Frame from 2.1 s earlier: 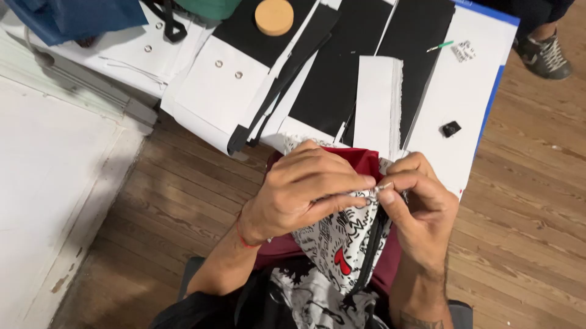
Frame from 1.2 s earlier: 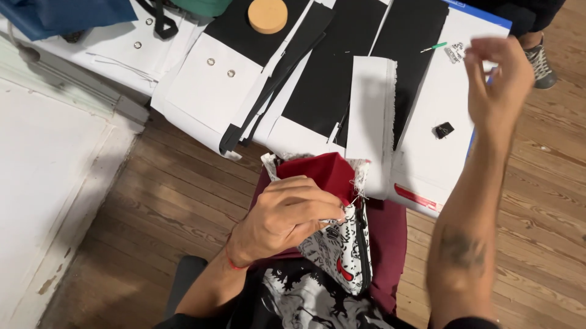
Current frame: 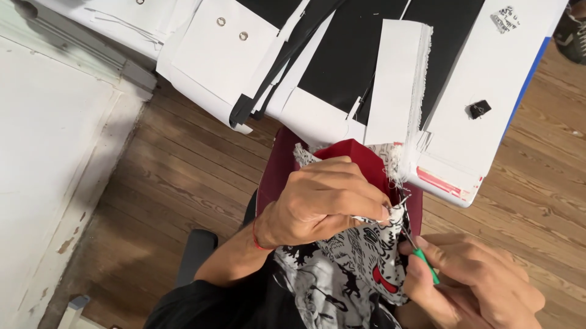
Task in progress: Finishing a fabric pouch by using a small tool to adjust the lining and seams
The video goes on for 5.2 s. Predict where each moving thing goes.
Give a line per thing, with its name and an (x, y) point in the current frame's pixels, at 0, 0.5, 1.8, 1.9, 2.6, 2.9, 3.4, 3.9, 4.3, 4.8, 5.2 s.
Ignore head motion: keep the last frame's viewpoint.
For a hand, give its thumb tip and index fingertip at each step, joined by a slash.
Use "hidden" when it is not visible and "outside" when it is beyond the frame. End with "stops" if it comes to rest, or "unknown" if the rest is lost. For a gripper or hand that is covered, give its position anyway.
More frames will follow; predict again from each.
patterned zipper pouch with red lining: (359, 233) (369, 240) (377, 230) (381, 233) (369, 239) (385, 231) (378, 242) (376, 241) (374, 241) (391, 239) (360, 241)
green-handled seam ripper: (421, 258) (433, 255) (533, 245) (529, 231) (512, 195) (511, 249) (448, 256) (448, 255) (445, 248) (523, 253) (508, 229)
left hand: (374, 223)/(385, 213) (385, 225)/(394, 221) (387, 216)/(397, 212) (390, 224)/(400, 220) (390, 212)/(398, 210) (381, 207)/(390, 200) (397, 218)/(398, 207) (393, 222)/(401, 212) (400, 224)/(407, 221) (395, 224)/(406, 214) (391, 217)/(398, 210)
right hand: (410, 245)/(426, 258) (417, 253)/(424, 262) (510, 249)/(470, 246) (450, 233)/(473, 237) (412, 209)/(459, 207) (464, 239)/(461, 245) (424, 249)/(423, 259) (421, 243)/(422, 260) (418, 236)/(421, 260) (445, 242)/(465, 247) (415, 222)/(462, 234)

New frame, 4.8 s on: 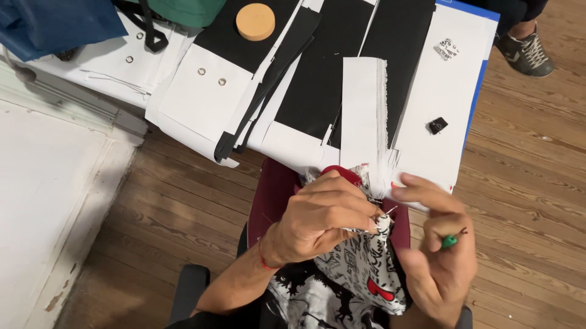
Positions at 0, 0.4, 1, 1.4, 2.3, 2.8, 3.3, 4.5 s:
patterned zipper pouch with red lining: (362, 249) (336, 254) (346, 251) (348, 249) (340, 246) (340, 240) (338, 236) (347, 250)
green-handled seam ripper: (450, 240) (444, 222) (458, 208) (465, 211) (451, 227) (452, 218) (458, 201) (485, 235)
left hand: (364, 234)/(373, 224) (361, 229)/(366, 222) (363, 219)/(365, 213) (359, 205)/(372, 210) (366, 232)/(355, 195) (364, 231)/(352, 205) (363, 218)/(358, 174) (375, 231)/(360, 189)
right hand: (407, 245)/(426, 249) (383, 231)/(423, 238) (384, 209)/(433, 218) (391, 211)/(437, 220) (374, 216)/(419, 230) (375, 212)/(424, 223) (384, 198)/(432, 210) (490, 252)/(458, 235)

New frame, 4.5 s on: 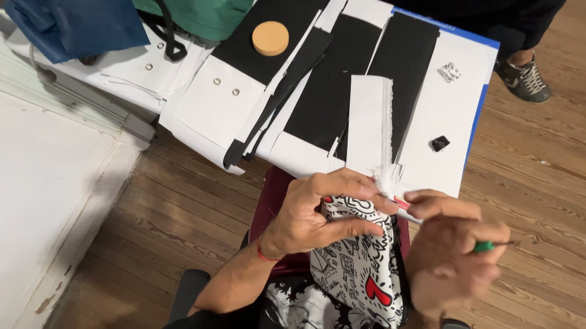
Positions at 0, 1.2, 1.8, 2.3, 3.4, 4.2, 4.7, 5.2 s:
patterned zipper pouch with red lining: (355, 254) (354, 257) (349, 259) (346, 260) (350, 258) (345, 259) stops
green-handled seam ripper: (485, 246) (413, 266) (409, 263) (411, 266) (409, 259) (405, 254) (403, 252) (400, 246)
left hand: (381, 237)/(370, 196) (386, 242)/(367, 208) (387, 248)/(368, 229) (376, 243)/(369, 242) (389, 242)/(342, 238) (385, 240)/(343, 238) (386, 250)/(353, 241) (387, 244)/(353, 243)
right hand: (490, 262)/(460, 245) (414, 262)/(402, 285) (404, 257)/(400, 284) (405, 257)/(397, 283) (409, 260)/(400, 284) (403, 256)/(402, 279) stops

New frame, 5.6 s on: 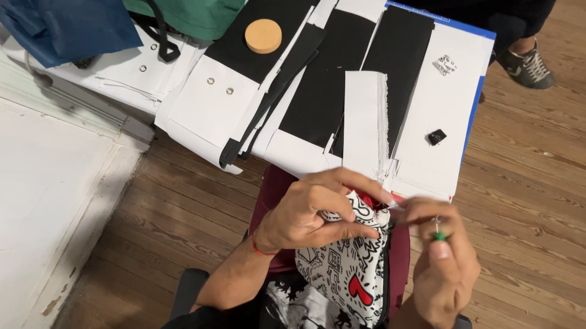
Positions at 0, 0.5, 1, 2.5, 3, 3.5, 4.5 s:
patterned zipper pouch with red lining: (346, 256) (350, 253) (356, 249) (316, 250) (325, 255) (347, 244) (360, 228)
green-handled seam ripper: (440, 235) (457, 215) (466, 220) (447, 203) (448, 203) (459, 188) (470, 173)
left hand: (374, 237)/(355, 216) (378, 236)/(360, 213) (376, 224)/(364, 218) (332, 241)/(340, 194) (337, 222)/(334, 222) (337, 211)/(336, 210) (350, 203)/(338, 194)
right hand: (441, 243)/(413, 240) (390, 218)/(433, 227) (396, 207)/(437, 222) (360, 217)/(420, 207) (368, 223)/(422, 212) (376, 212)/(433, 201) (402, 192)/(448, 185)

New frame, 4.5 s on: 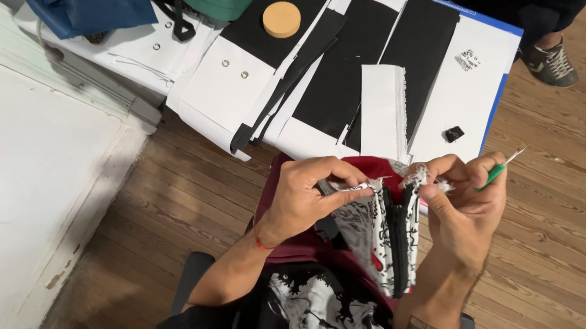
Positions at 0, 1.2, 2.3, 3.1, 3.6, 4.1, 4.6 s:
patterned zipper pouch with red lining: (377, 221) (368, 241) (355, 245) (361, 252) (363, 219) (357, 215) (356, 217)
green-handled seam ripper: (496, 171) (483, 198) (457, 179) (465, 189) hidden hidden hidden
left hand: (371, 195)/(359, 185) (385, 213)/(380, 200) (373, 215)/(372, 204) (383, 230)/(378, 217) (383, 260)/(375, 272) (357, 285)/(368, 289) (324, 242)/(327, 263)
right hand: (423, 187)/(472, 182) (402, 203)/(458, 206) (405, 221)/(435, 195) (402, 219)/(445, 210) (403, 276)/(430, 282) (400, 286)/(434, 274) (403, 298)/(415, 269)

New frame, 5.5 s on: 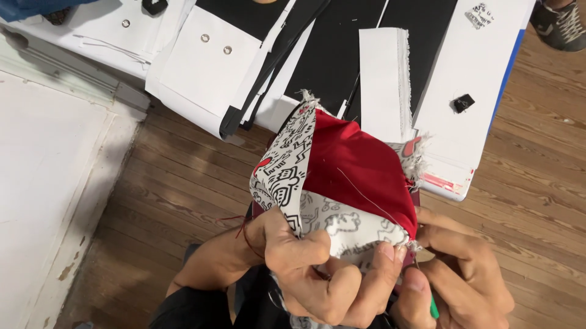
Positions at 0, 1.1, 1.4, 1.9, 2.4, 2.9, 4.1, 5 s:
patterned zipper pouch with red lining: (337, 194) (336, 192) (333, 191) (333, 192) (333, 183) (334, 183) (333, 183) (329, 182)
green-handled seam ripper: (427, 291) (437, 292) (440, 295) hidden hidden hidden hidden hidden
left hand: (392, 253)/(389, 254) (395, 248)/(387, 247) (389, 245)/(386, 249) (393, 261)/(392, 247) (396, 247)/(389, 235) (391, 239)/(388, 228) (386, 264)/(396, 229) (369, 254)/(389, 225)
right hand: (422, 263)/(401, 264) (428, 257)/(400, 264) (430, 253)/(394, 260) (439, 252)/(403, 266) (438, 241)/(405, 253) (437, 234)/(406, 255) (435, 232)/(398, 230) (430, 216)/(393, 224)

